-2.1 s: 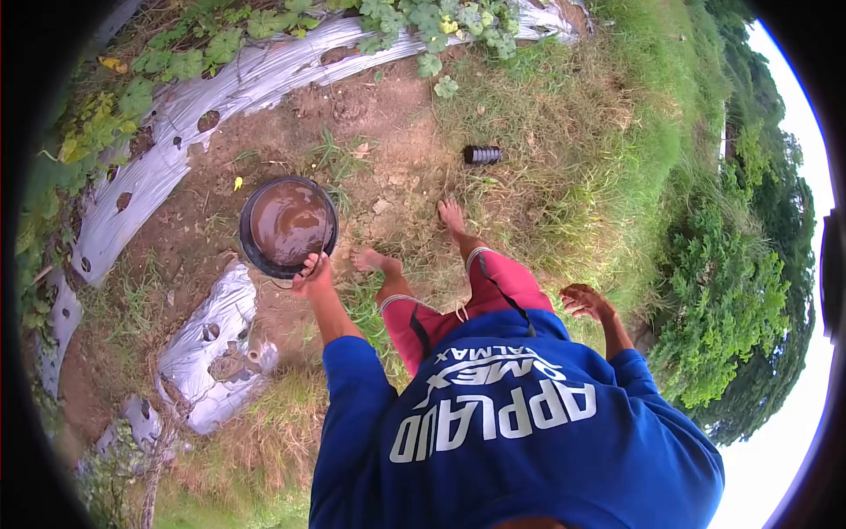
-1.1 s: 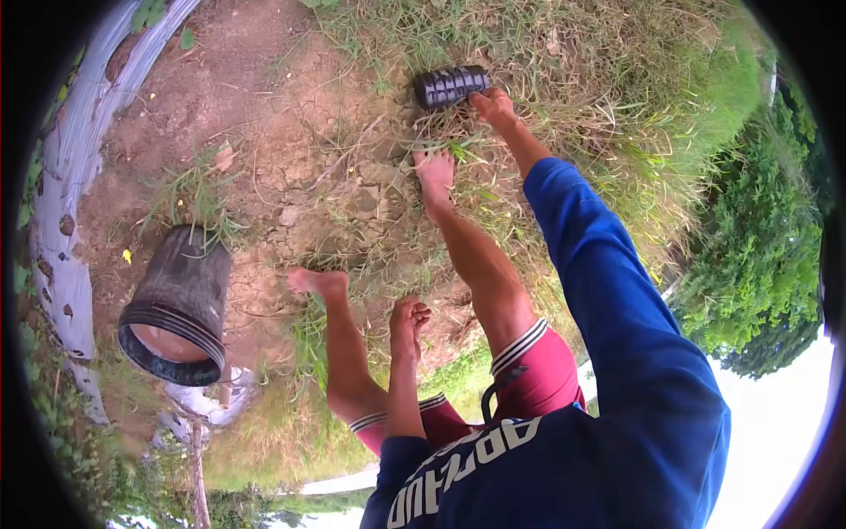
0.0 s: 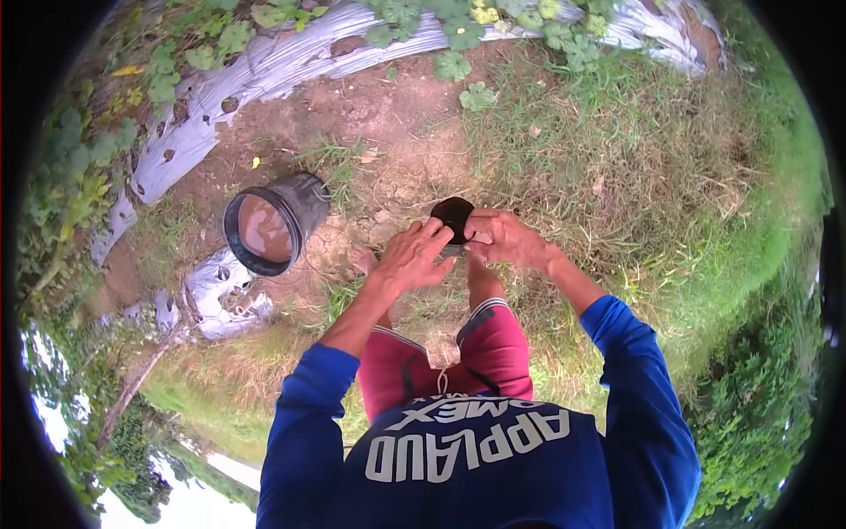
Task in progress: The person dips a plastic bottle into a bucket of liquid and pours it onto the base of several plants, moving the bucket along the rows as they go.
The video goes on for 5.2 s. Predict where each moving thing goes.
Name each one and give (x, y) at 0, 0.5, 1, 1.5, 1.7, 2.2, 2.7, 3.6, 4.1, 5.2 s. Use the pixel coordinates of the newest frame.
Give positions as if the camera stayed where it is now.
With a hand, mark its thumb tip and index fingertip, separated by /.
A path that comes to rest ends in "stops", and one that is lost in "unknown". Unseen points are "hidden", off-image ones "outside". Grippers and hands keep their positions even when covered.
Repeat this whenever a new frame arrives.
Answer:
black ribbed cut plastic bottle: (452, 225) (258, 244) (214, 242) (252, 235) (251, 230) (264, 220) (257, 222) (345, 188) (646, 24) (747, 55)
left hand: (448, 260)/(446, 237) (297, 253)/(297, 251) (225, 239)/(237, 243) (260, 222)/(269, 225) (259, 215)/(267, 219) (272, 214)/(274, 210) (260, 222)/(263, 229) (336, 189)/(316, 193) (643, 40)/(625, 34) (756, 63)/(754, 58)
right hand: (476, 247)/(474, 235) (310, 212)/(301, 186) (334, 218)/(338, 211) (338, 227)/(352, 224) (334, 230)/(348, 226) (350, 233)/(362, 232) (378, 247)/(387, 242) (621, 298)/(621, 290) (730, 198)/(719, 198) (745, 64)/(733, 60)

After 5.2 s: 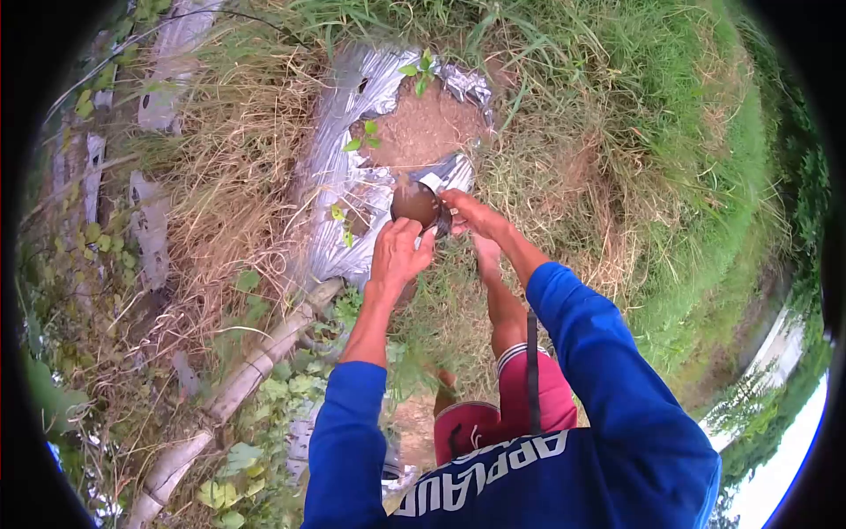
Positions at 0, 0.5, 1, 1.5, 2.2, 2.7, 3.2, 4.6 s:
black ribbed cut plastic bottle: (420, 208) (421, 156) (423, 176) (417, 223) (394, 249) (394, 292) (387, 308) (351, 414)
left hand: (430, 234)/(420, 233) (430, 148)/(416, 152) (436, 192)/(425, 194) (418, 221)/(410, 225) (402, 264)/(394, 268) (386, 290)/(385, 295) (381, 312)/(380, 320) (333, 415)/(332, 403)
right hand: (444, 196)/(436, 198) (440, 146)/(427, 158) (447, 164)/(438, 172) (432, 207)/(429, 223) (416, 228)/(414, 237) (409, 272)/(409, 275) (400, 291)/(403, 291) (352, 408)/(362, 404)

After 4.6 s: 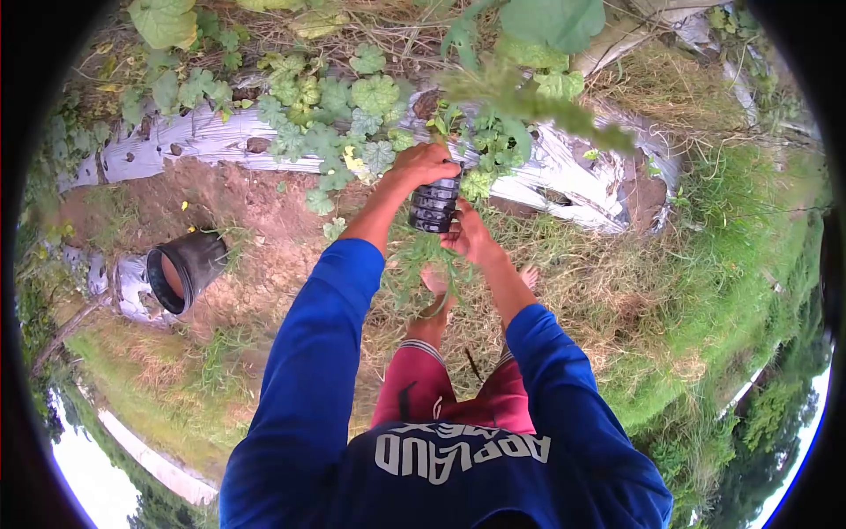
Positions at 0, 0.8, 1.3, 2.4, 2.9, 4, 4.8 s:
black ribbed cut plastic bottle: (435, 198) (256, 229) (140, 300) (183, 274) (161, 267) (232, 145) (214, 145)
left hand: (460, 172)/(448, 161) (259, 246)/(252, 248) (141, 304)/(143, 308) (183, 263)/(185, 258) (160, 272)/(160, 275) (216, 152)/(213, 152) (204, 152)/(199, 153)
right hand: (460, 198)/(445, 208) (333, 210)/(332, 228) (240, 227)/(252, 233) (189, 276)/(197, 281) (192, 260)/(204, 263) (247, 152)/(247, 159) (230, 147)/(233, 156)

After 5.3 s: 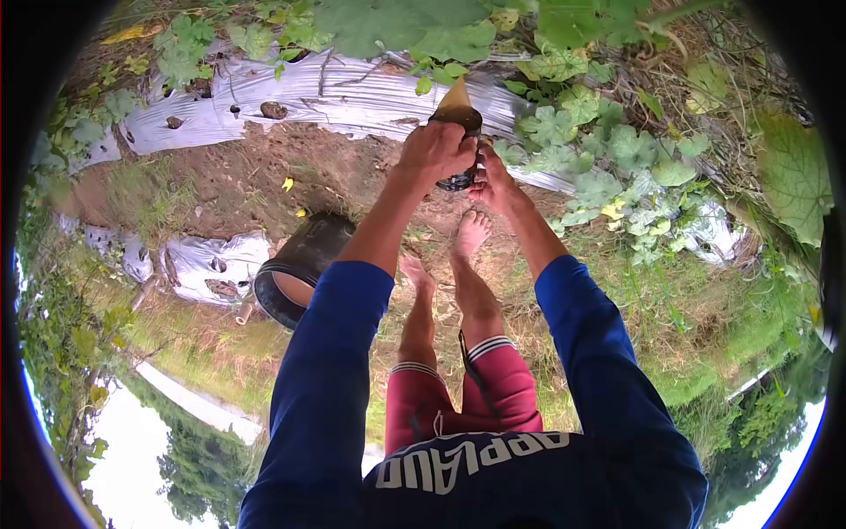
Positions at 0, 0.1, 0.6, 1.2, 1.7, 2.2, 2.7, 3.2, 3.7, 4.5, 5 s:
black ribbed cut plastic bottle: (456, 148) (457, 149) (427, 176) (291, 144) (277, 130) (223, 146) (181, 139) (159, 149) (202, 285) (296, 280) (278, 288)
left hand: (467, 148)/(453, 147) (473, 146)/(458, 142) (430, 204)/(417, 206) (282, 144)/(274, 151) (263, 110)/(264, 110) (208, 157)/(207, 157) (175, 128)/(174, 117) (144, 156)/(148, 154) (204, 299)/(207, 304) (292, 275)/(296, 271) (282, 293)/(286, 300)
right hand: (481, 142)/(465, 157) (483, 143)/(467, 158) (464, 169)/(451, 179) (314, 135)/(316, 155) (296, 112)/(294, 138) (248, 129)/(259, 141) (186, 127)/(199, 144) (170, 130)/(188, 135) (239, 231)/(257, 239) (311, 199)/(333, 199) (247, 221)/(269, 212)

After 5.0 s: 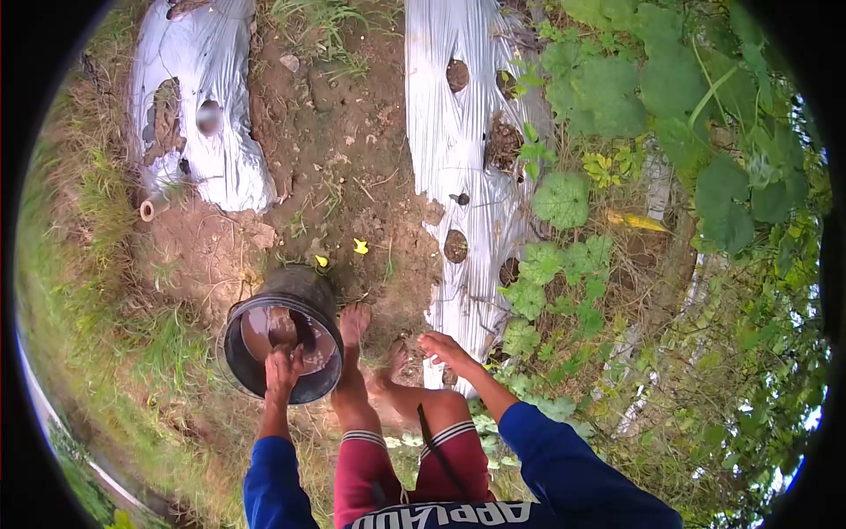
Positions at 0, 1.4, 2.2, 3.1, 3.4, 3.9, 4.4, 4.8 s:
black ribbed cut plastic bottle: (292, 333) (314, 2) (482, 28) (489, 6) outside outside outside outside
left hand: (298, 349)/(289, 353) (293, 16)/(296, 10) (487, 15)/(484, 9) outside outside outside outside outside
right hand: (424, 337)/(420, 340) (374, 41)/(364, 62) (480, 47)/(461, 40) (494, 32)/(473, 29) outside outside outside outside

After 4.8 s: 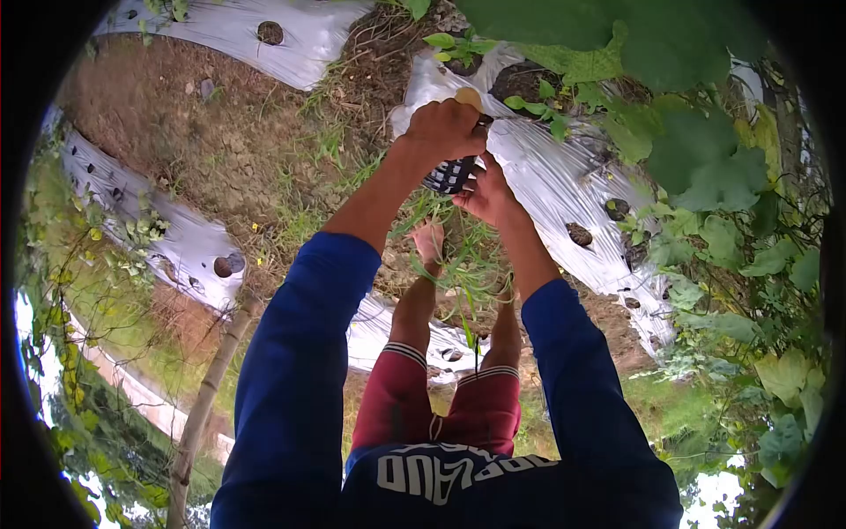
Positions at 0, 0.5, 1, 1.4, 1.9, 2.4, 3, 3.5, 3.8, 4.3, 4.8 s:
black ribbed cut plastic bottle: (453, 152) (446, 130) (324, 112) (278, 52) (258, 42) (276, 162) (456, 364) (547, 408) (568, 407) (601, 431) (577, 424)
left hand: (480, 134)/(464, 125) (451, 135)/(441, 128) (317, 107)/(310, 102) (283, 15)/(280, 16) (246, 29)/(245, 23) (258, 202)/(257, 189) (452, 404)/(481, 384) (554, 442)/(560, 432) (572, 432)/(575, 428) (594, 434)/(598, 433) (577, 425)/(576, 421)
right hand: (481, 146)/(456, 163) (471, 136)/(447, 148) (361, 104)/(348, 127) (306, 37)/(295, 62) (298, 29)/(288, 54) (343, 166)/(323, 164) (471, 344)/(452, 333) (545, 384)/(536, 373) (567, 389)/(563, 379) (558, 400)/(554, 391) (544, 397)/(549, 390)

